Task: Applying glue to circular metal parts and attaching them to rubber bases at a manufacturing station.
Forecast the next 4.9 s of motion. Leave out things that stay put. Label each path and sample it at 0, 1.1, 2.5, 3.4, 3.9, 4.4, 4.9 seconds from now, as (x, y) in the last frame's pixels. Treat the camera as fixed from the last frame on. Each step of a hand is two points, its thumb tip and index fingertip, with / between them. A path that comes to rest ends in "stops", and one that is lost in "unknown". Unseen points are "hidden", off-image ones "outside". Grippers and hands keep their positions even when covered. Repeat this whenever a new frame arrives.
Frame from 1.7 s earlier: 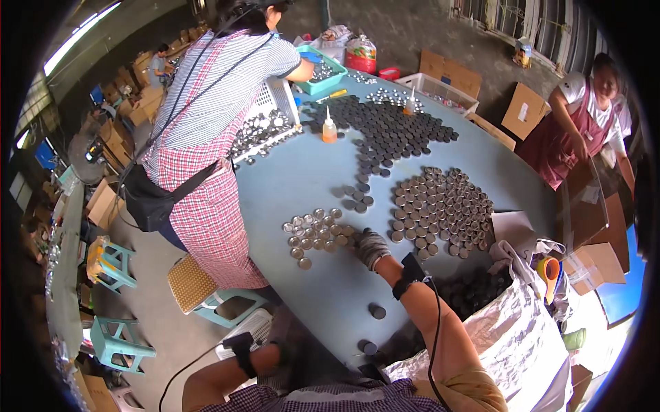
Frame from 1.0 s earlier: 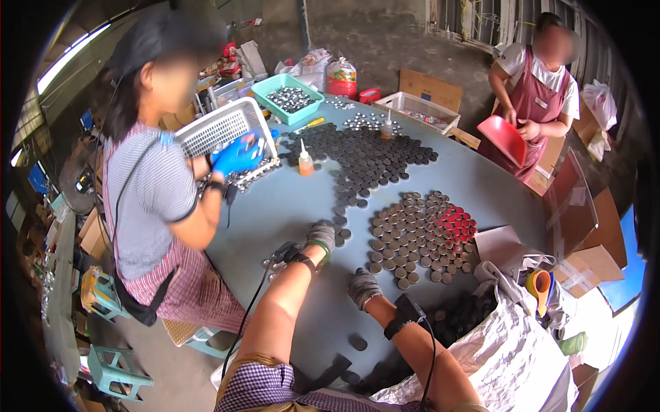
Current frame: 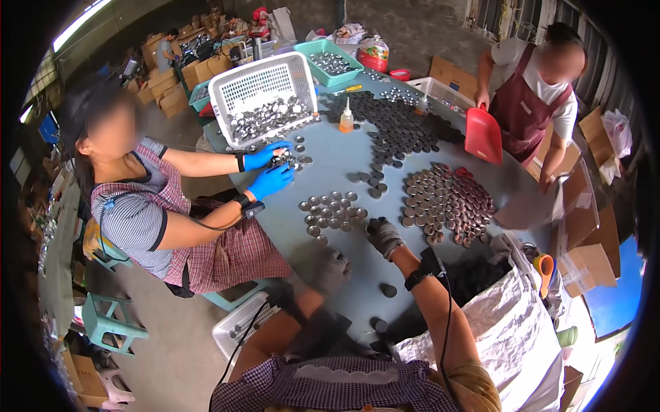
handful of black rubber discs: (371, 180) (371, 180) (371, 180) (371, 180) (371, 180) (359, 179) (376, 195)
left hand: (345, 268)/(342, 259) (326, 261)/(325, 256) (385, 277)/(388, 274) (378, 288)/(380, 284) stops
right hand: (364, 232)/(365, 227) (367, 245)/(368, 242) (405, 252)/(402, 249) (402, 229)/(403, 215) (401, 205)/(404, 192) (350, 189)/(350, 179) (372, 202)/(370, 191)

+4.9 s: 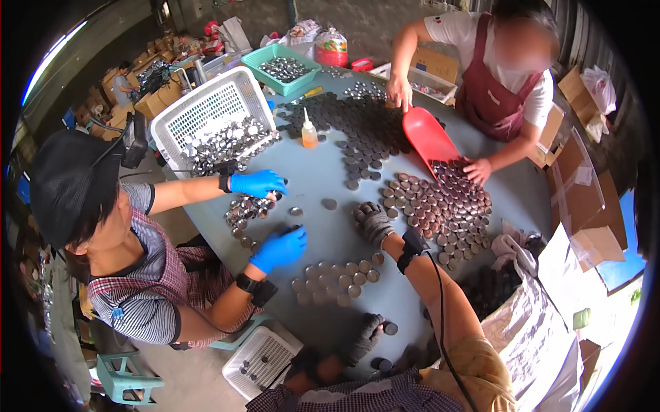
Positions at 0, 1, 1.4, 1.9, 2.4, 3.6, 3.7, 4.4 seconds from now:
handful of black rubber discs: (364, 215) (390, 280) (391, 281) (404, 293) (401, 300) stops
left hand: (383, 327)/(384, 320) (383, 316)/(384, 310) (405, 333)/(410, 327) (390, 285)/(395, 275) (384, 299)/(385, 289) (349, 301)/(346, 293) (349, 300)/(347, 291) (336, 305)/(337, 296)
right hand: (362, 224)/(358, 212) (401, 275)/(396, 265) (416, 278)/(415, 273) (408, 290)/(408, 282) (410, 261)/(413, 254) (387, 257)/(386, 251) stops

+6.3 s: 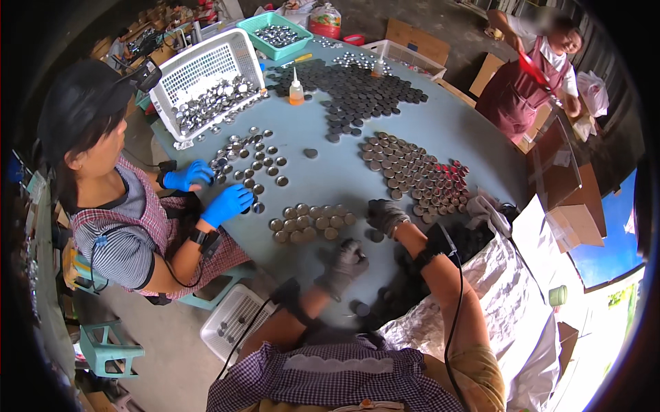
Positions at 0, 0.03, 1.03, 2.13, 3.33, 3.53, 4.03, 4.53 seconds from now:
left hand: (361, 256)/(361, 247) (357, 251)/(355, 245) (334, 234)/(329, 229) (333, 241)/(332, 232) (323, 268)/(321, 260) (325, 271)/(324, 263) stops
right hand: (372, 221)/(375, 213) (365, 222)/(368, 214) (359, 224)/(362, 217) (365, 221)/(366, 215) (363, 235)/(362, 230) (351, 226)/(352, 224) (347, 213)/(348, 209) (350, 217)/(351, 212)

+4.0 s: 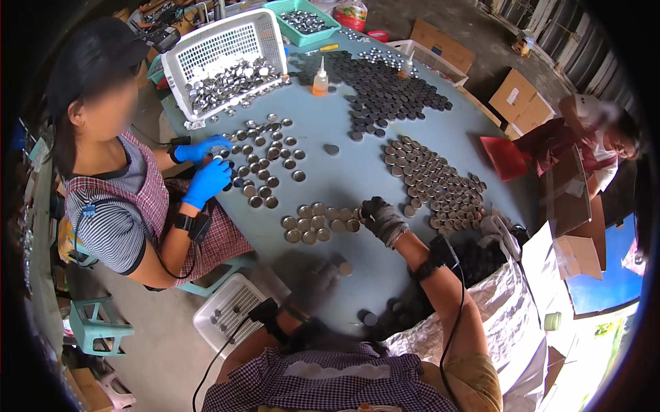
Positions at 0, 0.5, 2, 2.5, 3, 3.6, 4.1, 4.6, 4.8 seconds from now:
pile of metal-capped discs: (437, 184) (437, 184) (449, 188) (443, 190) (456, 181) (457, 178) (463, 183) stops
left hand: (337, 276)/(338, 271) (335, 276)/(334, 274) (327, 292)/(325, 279) (321, 284)/(320, 276) (322, 289)/(323, 273) (324, 293)/(323, 278) (324, 287)/(322, 276) (327, 288)/(325, 284) (329, 287)/(328, 285)
right hand: (363, 217)/(364, 213) (364, 220)/(365, 215) (380, 173)/(383, 160) (404, 145)/(407, 138) (403, 181)/(404, 162) (398, 182)/(399, 167) (435, 156)/(440, 149) (409, 145)/(409, 142) (437, 152)/(439, 142)

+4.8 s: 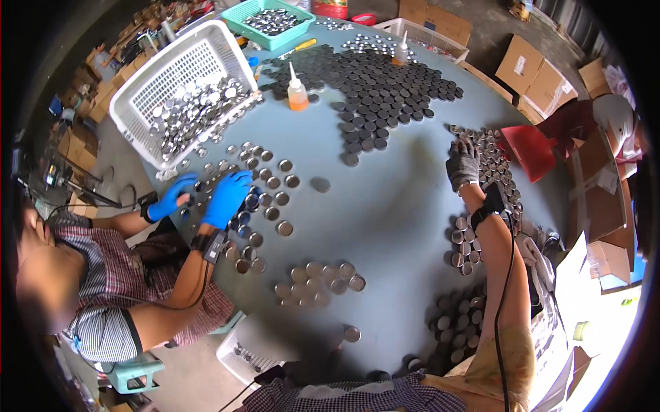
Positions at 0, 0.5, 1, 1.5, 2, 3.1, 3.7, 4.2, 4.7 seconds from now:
black rubber disc: (320, 184) (320, 184) (320, 184) (320, 184) (320, 184) (320, 184) (320, 184) (337, 194) hidden
batch of black rubber discs: (363, 139) (363, 139) (363, 139) (363, 139) (353, 142) (386, 274) (396, 292) stops
left hand: (336, 349)/(335, 345) (340, 344)/(332, 326) (317, 347)/(312, 337) (322, 343)/(317, 334) (241, 272)/(248, 261) (320, 337)/(316, 334) (318, 343)/(315, 338) (318, 345)/(315, 340) (324, 337)/(323, 333)
right hand: (450, 157)/(451, 143) (384, 243)/(379, 230) (397, 273)/(393, 269) (316, 209)/(311, 185) (334, 139)/(340, 120) (377, 265)/(375, 249) (371, 152)/(377, 137) (344, 190)/(344, 177) (376, 229)/(374, 220)

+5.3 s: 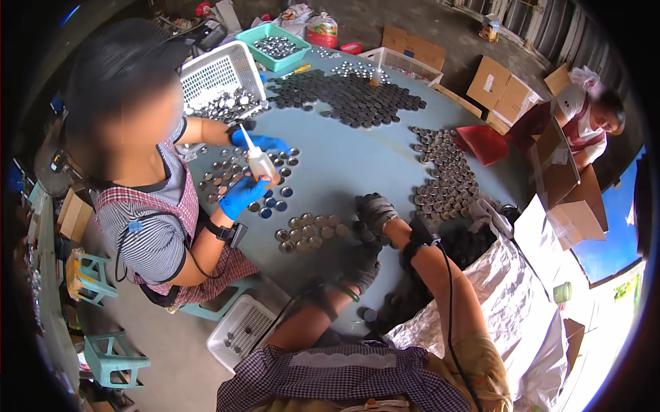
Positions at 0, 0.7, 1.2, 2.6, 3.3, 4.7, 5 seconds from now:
left hand: (377, 259)/(379, 247) (343, 278)/(342, 273) (335, 262)/(329, 253) (328, 276)/(323, 265) (378, 214)/(376, 208) (327, 225)/(323, 221) (322, 230)/(320, 221)
right hand: (359, 219)/(360, 209) (357, 223)/(359, 208) (338, 230)/(343, 223) (352, 248)/(345, 236) (387, 209)/(386, 205) (342, 221)/(340, 216) (343, 223)/(344, 220)

